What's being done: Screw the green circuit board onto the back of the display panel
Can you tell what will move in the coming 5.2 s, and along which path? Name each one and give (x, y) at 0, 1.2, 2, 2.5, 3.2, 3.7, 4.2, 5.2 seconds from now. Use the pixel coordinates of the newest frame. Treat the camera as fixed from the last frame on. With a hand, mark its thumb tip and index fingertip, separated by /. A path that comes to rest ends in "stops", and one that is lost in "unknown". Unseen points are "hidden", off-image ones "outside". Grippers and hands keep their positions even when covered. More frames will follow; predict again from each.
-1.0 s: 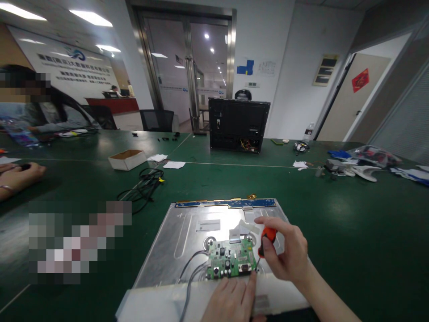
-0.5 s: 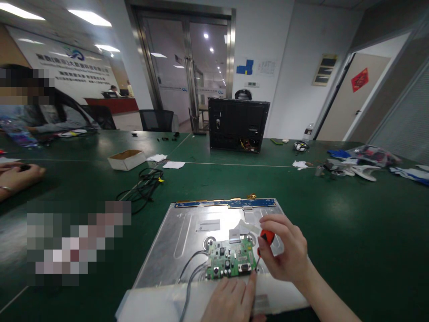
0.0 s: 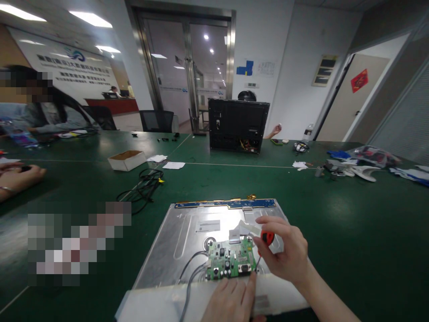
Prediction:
right hand: (260, 238)/(261, 230) (265, 233)/(259, 227) (266, 235)/(258, 222) (266, 237)/(260, 221) (259, 235)/(252, 222) (260, 236)/(258, 222) (258, 237)/(261, 229) (263, 235)/(264, 228)

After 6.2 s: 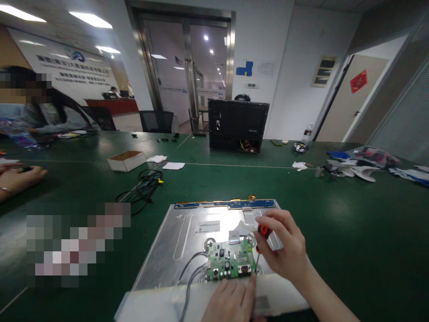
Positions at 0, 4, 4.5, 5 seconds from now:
right hand: (262, 232)/(258, 223) (269, 239)/(262, 231) (266, 242)/(266, 230) (256, 238)/(259, 230)

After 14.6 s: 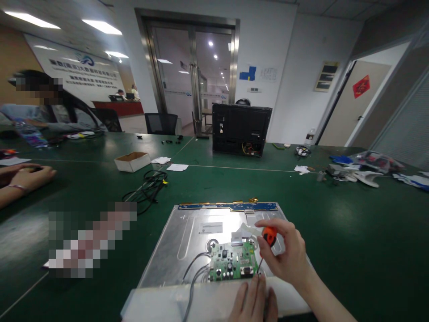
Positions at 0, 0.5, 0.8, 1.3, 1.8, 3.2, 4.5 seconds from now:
left hand: (268, 298)/(271, 294) (269, 299)/(271, 293) (274, 303)/(274, 303) (248, 277)/(248, 266) (258, 277)/(262, 271) (257, 273)/(262, 270) (258, 273)/(263, 268)

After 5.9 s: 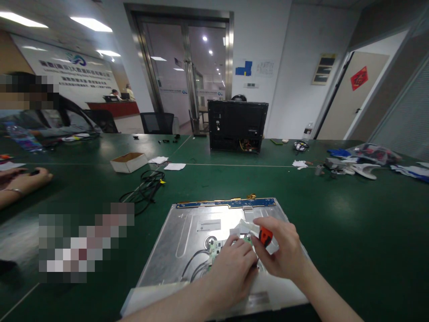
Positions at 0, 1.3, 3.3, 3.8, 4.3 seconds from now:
red-handled screwdriver: (263, 242) (279, 239) (367, 228) (366, 224) (365, 220)
silver display panel with green circuit board: (223, 254) (224, 258) (340, 237) (362, 233) (369, 233)
left hand: (255, 268)/(263, 264) (185, 247)/(186, 233) (298, 252)/(277, 226) (334, 248)/(304, 221) (346, 271)/(317, 222)
right hand: (256, 239)/(253, 227) (276, 235)/(273, 238) (355, 223)/(356, 227) unknown

